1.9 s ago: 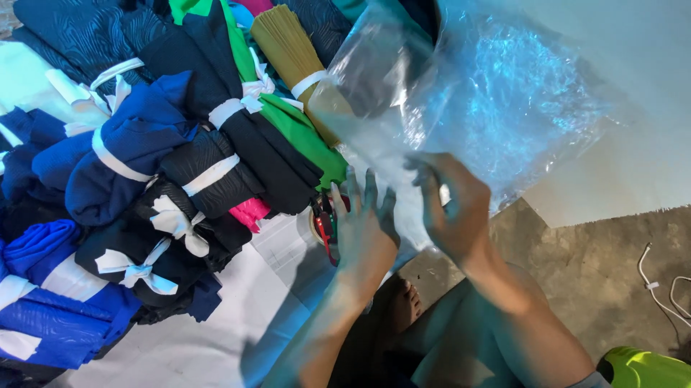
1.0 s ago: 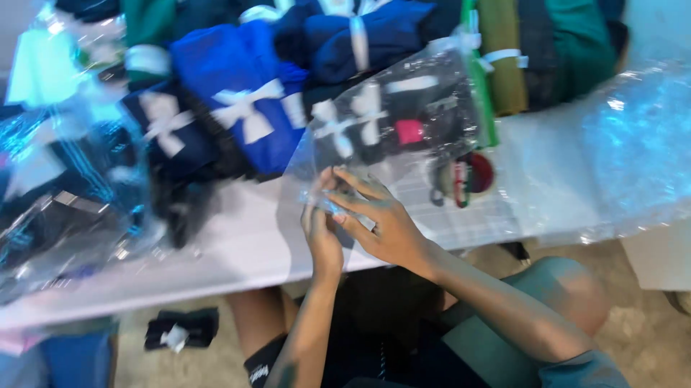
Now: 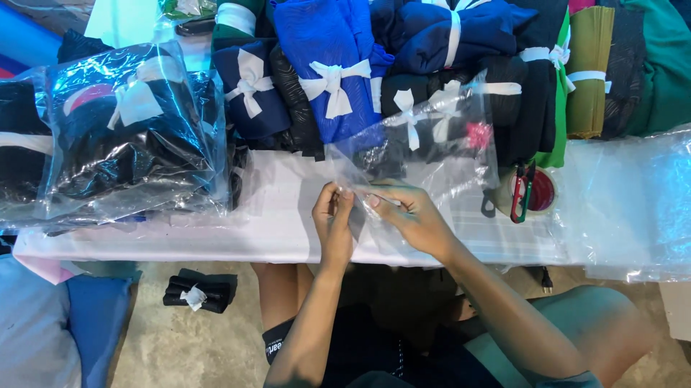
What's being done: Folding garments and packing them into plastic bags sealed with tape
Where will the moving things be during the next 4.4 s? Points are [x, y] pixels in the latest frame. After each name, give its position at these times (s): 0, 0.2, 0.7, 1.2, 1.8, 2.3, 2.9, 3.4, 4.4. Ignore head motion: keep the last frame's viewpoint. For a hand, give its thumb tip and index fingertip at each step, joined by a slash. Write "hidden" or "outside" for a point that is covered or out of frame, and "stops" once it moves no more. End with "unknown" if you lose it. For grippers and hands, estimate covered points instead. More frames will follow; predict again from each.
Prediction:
clear plastic bag: [416, 145] [402, 201] [469, 187] [453, 173] [397, 198] [377, 205] [361, 210] stops
left hand: [351, 192]/[350, 186] [326, 189]/[355, 168] [389, 196]/[405, 183] [361, 188]/[353, 170] [338, 189]/[306, 178] [379, 195]/[367, 174] [440, 229]/[414, 173] [421, 206]/[412, 177] [423, 203]/[411, 176]
right hand: [372, 203]/[359, 194] [401, 200]/[384, 192] [486, 186]/[474, 172] [509, 148]/[496, 145] [472, 176]/[500, 160] [456, 200]/[471, 208] [411, 203]/[410, 175] [423, 193]/[416, 184] [416, 198]/[412, 186]

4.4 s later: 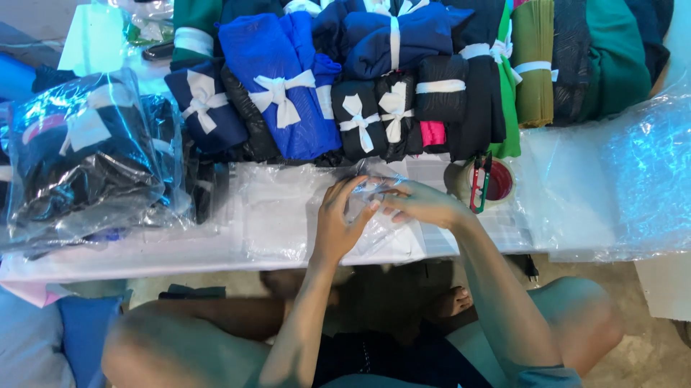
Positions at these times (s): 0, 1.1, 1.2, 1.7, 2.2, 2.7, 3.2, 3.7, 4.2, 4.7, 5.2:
royal blue fabric bundle with white tie: [275, 86] [275, 86] [275, 86] [275, 86] [275, 86] [275, 86] [275, 86] [279, 81] [297, 90] [300, 99] [323, 116]
left hand: [379, 203]/[368, 178] [383, 204]/[365, 176] [383, 203]/[366, 172] [378, 203]/[359, 169] [373, 204]/[359, 170] [370, 202]/[357, 171] [368, 202]/[354, 179] [368, 201]/[354, 178] [370, 204]/[351, 178] stops
right hand: [379, 198]/[378, 186] [364, 204]/[357, 191] [364, 206]/[358, 194] [361, 207]/[357, 205] [375, 215]/[373, 213] [367, 211]/[372, 214] [409, 170]/[409, 188] [297, 103]/[320, 101] [324, 124]/[315, 106] [318, 126]/[333, 86] [336, 134]/[333, 117]

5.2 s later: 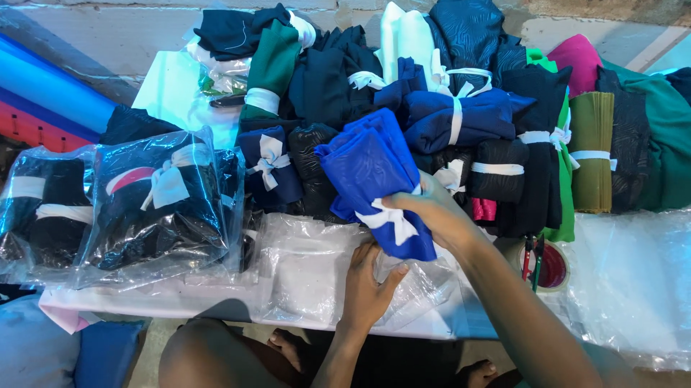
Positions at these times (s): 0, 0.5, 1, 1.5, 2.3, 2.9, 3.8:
royal blue fabric bundle with white tie: [378, 185] [470, 205] [498, 241] [468, 230] [444, 252] [447, 261] [457, 262]
left hand: [406, 267]/[390, 245] [406, 265]/[395, 244] [418, 266]/[397, 244] [409, 260]/[395, 245] [409, 254]/[406, 246] [401, 264]/[397, 253] [402, 263]/[402, 257]
right hand: [388, 203]/[383, 183] [453, 243]/[470, 196] [463, 266]/[487, 235] [437, 250]/[448, 233] [440, 248]/[436, 235] [442, 261]/[446, 241] [458, 273]/[459, 256]

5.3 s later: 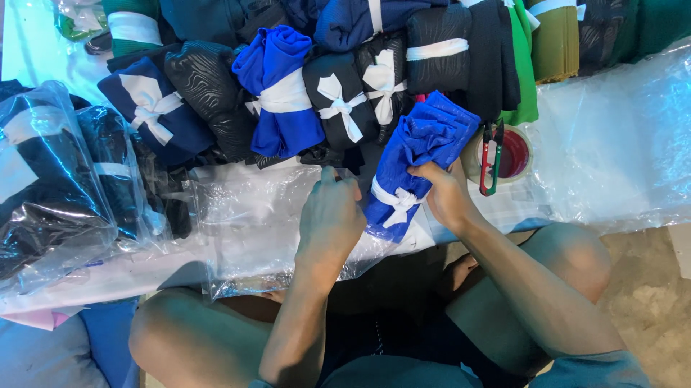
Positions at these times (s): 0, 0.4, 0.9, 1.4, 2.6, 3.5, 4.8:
clear plastic bag: [289, 228] [289, 228] [288, 226] [284, 232] [289, 227] [291, 226] [314, 212]
royal blue fabric bundle with white tie: [416, 167] [419, 163] [421, 162] [426, 155] [393, 185] [397, 175] [380, 196]
left hand: [350, 206]/[356, 200] [345, 206]/[352, 201] [345, 209]/[343, 196] [370, 184]/[365, 187] [363, 151]/[352, 125] [355, 153]/[346, 132] [382, 174]/[385, 143]
right hand: [404, 175]/[414, 146] [407, 175]/[419, 144] [408, 174]/[419, 142] [409, 176]/[420, 143] [394, 202]/[383, 202] [389, 173]/[381, 155] [380, 198]/[401, 200]

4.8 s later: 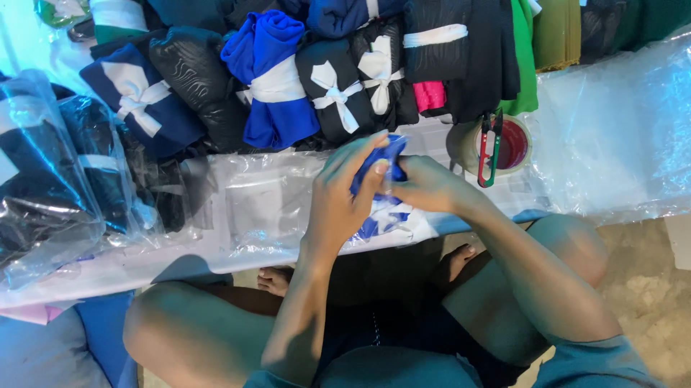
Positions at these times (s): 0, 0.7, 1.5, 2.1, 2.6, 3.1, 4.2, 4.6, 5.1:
clear plastic bag: [313, 203] [323, 208] [324, 207] [326, 207] [328, 205] [339, 203] [361, 198] [358, 201] [343, 207]
royal blue fabric bundle with white tie: [380, 189] [379, 187] [380, 185] [381, 187] [384, 191] [359, 206] [322, 195] [268, 211] [251, 213]
left hand: [383, 165]/[386, 133] [384, 172]/[363, 134] [374, 167]/[359, 136] [369, 167]/[359, 138] [385, 174]/[375, 142] [373, 177]/[368, 150] [367, 195]/[356, 164] [339, 187]/[328, 165] [310, 176]/[291, 157]
right hand: [380, 190]/[401, 192] [416, 194]/[416, 180] [421, 206]/[415, 207] [424, 198]/[421, 202] [404, 181]/[404, 164] [375, 192]/[378, 168] [381, 204]/[372, 194] [361, 193]/[350, 182] [335, 176]/[318, 166]

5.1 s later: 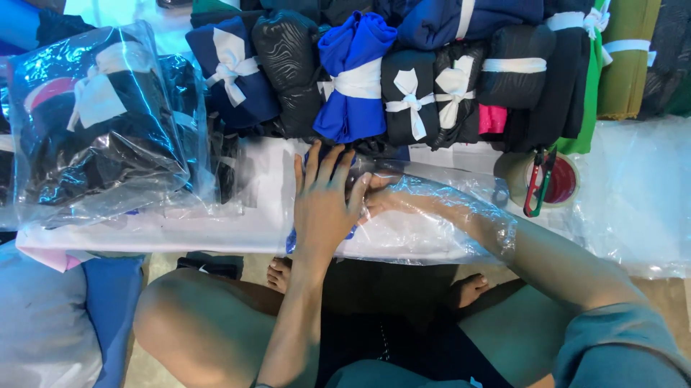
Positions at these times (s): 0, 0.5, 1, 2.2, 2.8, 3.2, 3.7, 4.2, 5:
clear plastic bag: [397, 210] [389, 207] [389, 209] [381, 205] [374, 207] [371, 214] stops
royal blue fabric bundle with white tie: [318, 199] [313, 202] [296, 200] stops
royal blue fabric roll with white band: [354, 79] [354, 79] [354, 79] [354, 79] [354, 79] [354, 79] [351, 86] [370, 99] [390, 169]
left hand: [368, 175]/[352, 154] [353, 172]/[351, 151] [372, 189]/[373, 171] [369, 183]/[367, 165] [365, 174]/[359, 163] [356, 162]/[355, 152] [371, 129]/[332, 102] [374, 140]/[348, 115] [352, 160]/[367, 172]
right hand: [390, 180]/[368, 169] [395, 176]/[386, 160] [418, 183]/[400, 163] [401, 210]/[398, 199] [396, 243]/[393, 186] [406, 211]/[401, 187] [396, 183]/[390, 160] [392, 168]/[385, 134] [426, 154]/[402, 150]

